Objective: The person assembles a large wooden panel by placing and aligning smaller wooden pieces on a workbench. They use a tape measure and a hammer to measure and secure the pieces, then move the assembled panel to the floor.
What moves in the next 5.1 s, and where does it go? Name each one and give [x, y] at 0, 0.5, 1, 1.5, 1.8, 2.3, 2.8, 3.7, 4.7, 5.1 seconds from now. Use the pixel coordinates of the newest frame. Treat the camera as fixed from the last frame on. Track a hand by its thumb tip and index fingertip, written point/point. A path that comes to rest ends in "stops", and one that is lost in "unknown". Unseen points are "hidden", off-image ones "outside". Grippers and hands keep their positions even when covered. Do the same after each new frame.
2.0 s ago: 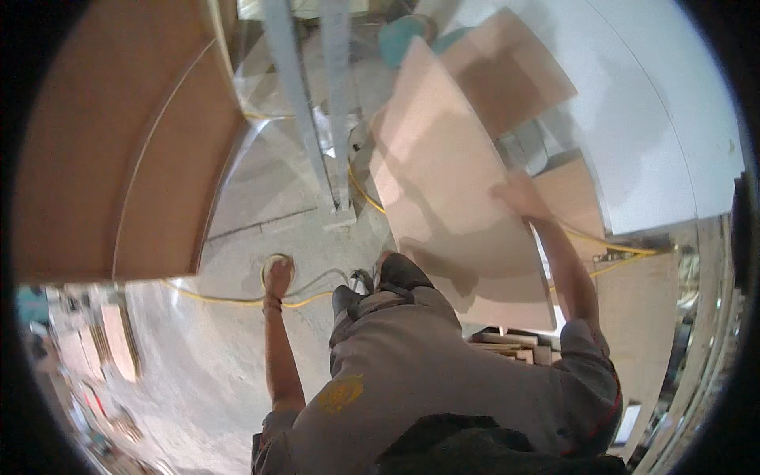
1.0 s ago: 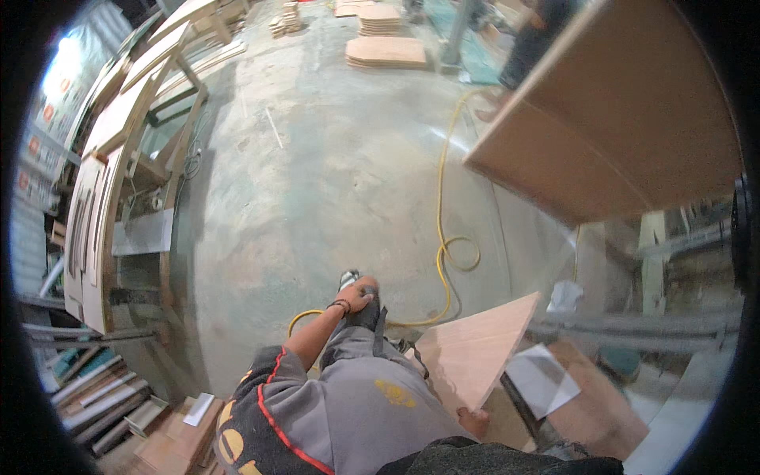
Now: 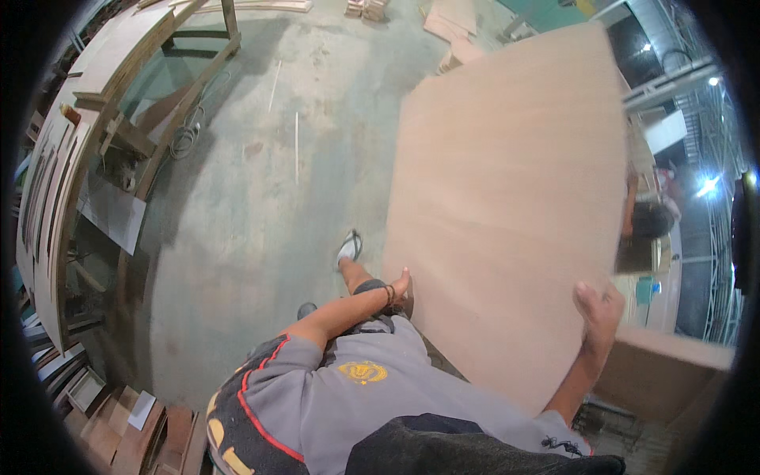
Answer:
large plywood panel: [505, 220] [508, 35] outside outside outside outside outside outside outside outside
left hand: [405, 264]/[408, 281] [399, 126]/[423, 126] [346, 28]/[358, 34] outside outside outside outside outside outside outside
right hand: [583, 282]/[584, 281] [582, 58]/[583, 63] [521, 2]/[521, 11] outside outside outside outside outside outside outside

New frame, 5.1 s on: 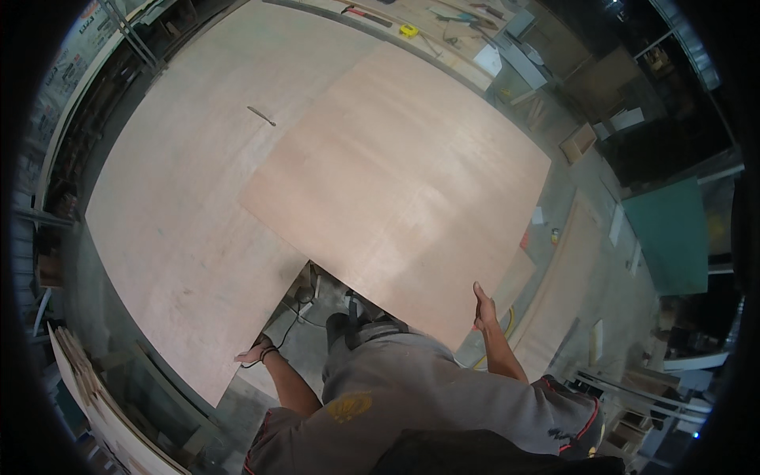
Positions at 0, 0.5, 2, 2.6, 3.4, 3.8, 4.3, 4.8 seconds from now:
large plywood panel: [398, 184] [394, 184] [365, 174] [340, 154] [339, 137] [312, 131] [301, 109] [300, 106]
left hand: [231, 357]/[234, 343] [225, 371]/[225, 357] [298, 238]/[272, 231] [260, 209]/[238, 204] [313, 255]/[287, 244] [283, 233]/[263, 224] [286, 221]/[257, 208] [312, 239]/[284, 217]
right hand: [476, 283]/[470, 285] [472, 279]/[472, 282] [454, 264]/[447, 270] [413, 235]/[408, 241] [423, 177]/[421, 190] [392, 155]/[400, 176] [375, 149]/[396, 132] [385, 147]/[374, 121]

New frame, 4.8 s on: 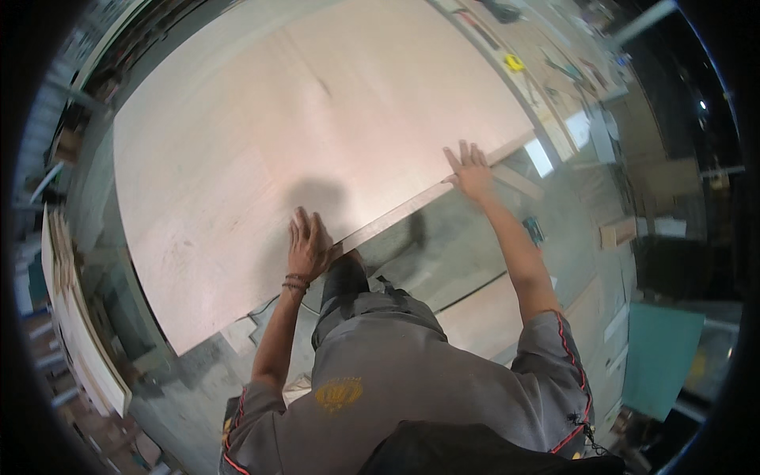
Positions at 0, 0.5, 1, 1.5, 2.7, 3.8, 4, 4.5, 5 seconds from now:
large plywood panel: [374, 101] [368, 68] [368, 57] [372, 51] [340, 25] outside outside [503, 148] [457, 304]
narrow plywood strip: hidden hidden [267, 80] [267, 78] [223, 77] [223, 91] [219, 113] [217, 183] [217, 183]
left hand: [334, 247]/[313, 214] [302, 202]/[286, 169] [290, 172]/[274, 141] [280, 152]/[265, 122] [207, 108]/[191, 116] [205, 157]/[190, 169] [206, 193]/[191, 204] [302, 236]/[297, 223] [488, 299]/[504, 301]
right hand: [445, 180]/[445, 149] [415, 136]/[416, 107] [400, 112]/[399, 85] [390, 93]/[387, 69] [301, 43]/[302, 30] outside outside [582, 245]/[579, 185] outside

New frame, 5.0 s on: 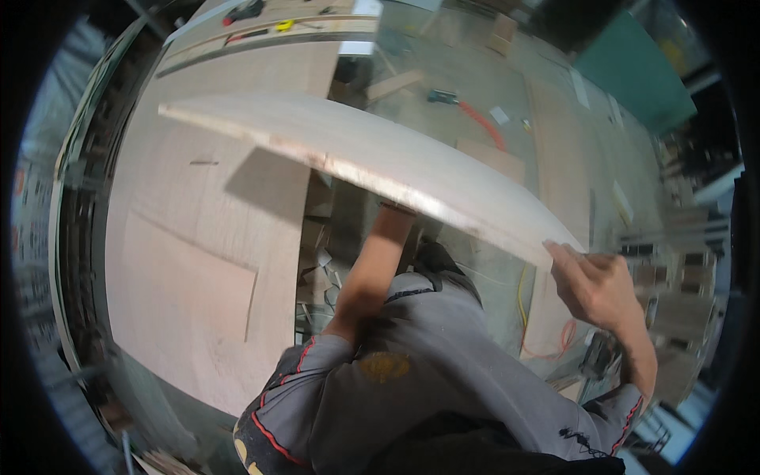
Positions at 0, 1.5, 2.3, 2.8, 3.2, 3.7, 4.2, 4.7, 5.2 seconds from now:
large plywood panel: [380, 160] [526, 254] [491, 211] [485, 198] [489, 185] stops
left hand: [391, 134]/[415, 126] [471, 252]/[485, 257] [450, 215]/[439, 221] [419, 273]/[406, 262] [423, 274]/[411, 262] [417, 276]/[420, 287] [417, 347]/[420, 351] [431, 405]/[436, 400] [443, 371]/[448, 364]
right hand: [565, 275]/[552, 239] [561, 311]/[548, 319] [499, 264]/[489, 271] [475, 245]/[472, 249] [483, 240]/[477, 238] [490, 288]/[489, 291] [480, 262]/[482, 262] [305, 299]/[304, 313] [286, 301]/[272, 301]

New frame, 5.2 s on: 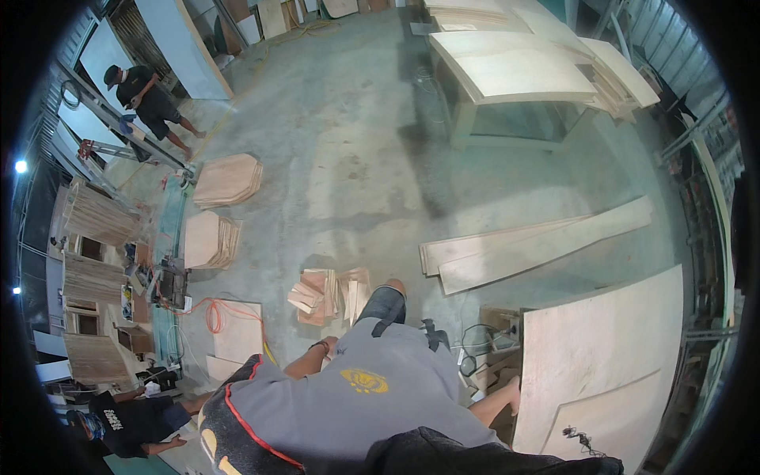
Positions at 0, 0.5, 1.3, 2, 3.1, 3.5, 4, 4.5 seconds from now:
left hand: [343, 343]/[338, 346] [344, 229]/[340, 233] [310, 127]/[312, 133] [321, 53]/[318, 59] [350, 6]/[348, 9] outside outside outside
right hand: [514, 416]/[527, 398] [496, 353]/[503, 370] [420, 100]/[423, 107] [392, 41]/[393, 45] [395, 0]/[396, 2] outside/[397, 0] outside outside

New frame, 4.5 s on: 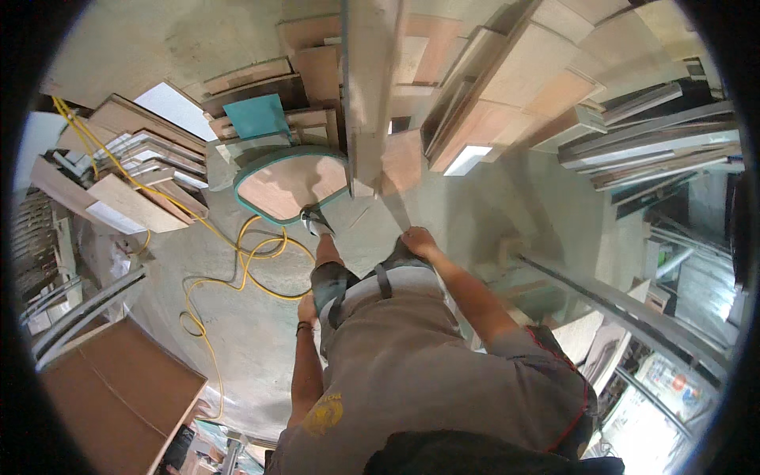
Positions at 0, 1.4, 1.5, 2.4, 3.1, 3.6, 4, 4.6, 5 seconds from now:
teal rectangular board: [256, 116] [256, 116] [255, 157] [244, 141] [262, 172] [262, 187] [265, 184] [267, 172] [273, 161]
thin brown wooden board: [299, 120] [299, 120] [299, 120] [262, 149] [267, 152] [280, 161] [277, 160] [272, 157] [273, 151]
left hand: [317, 290]/[316, 290] [256, 151]/[247, 142] [255, 152]/[246, 143] [239, 150]/[233, 139] [238, 160]/[239, 157] [239, 169]/[238, 166] [238, 166]/[238, 164] [238, 161]/[239, 161] [236, 166]/[239, 154]
right hand: [404, 232]/[407, 231] [268, 152]/[268, 143] [272, 146]/[272, 138] [294, 135]/[298, 143] [295, 141]/[300, 145] [328, 122]/[330, 110] [325, 116]/[322, 108] [268, 122]/[268, 109] [274, 125]/[267, 116]

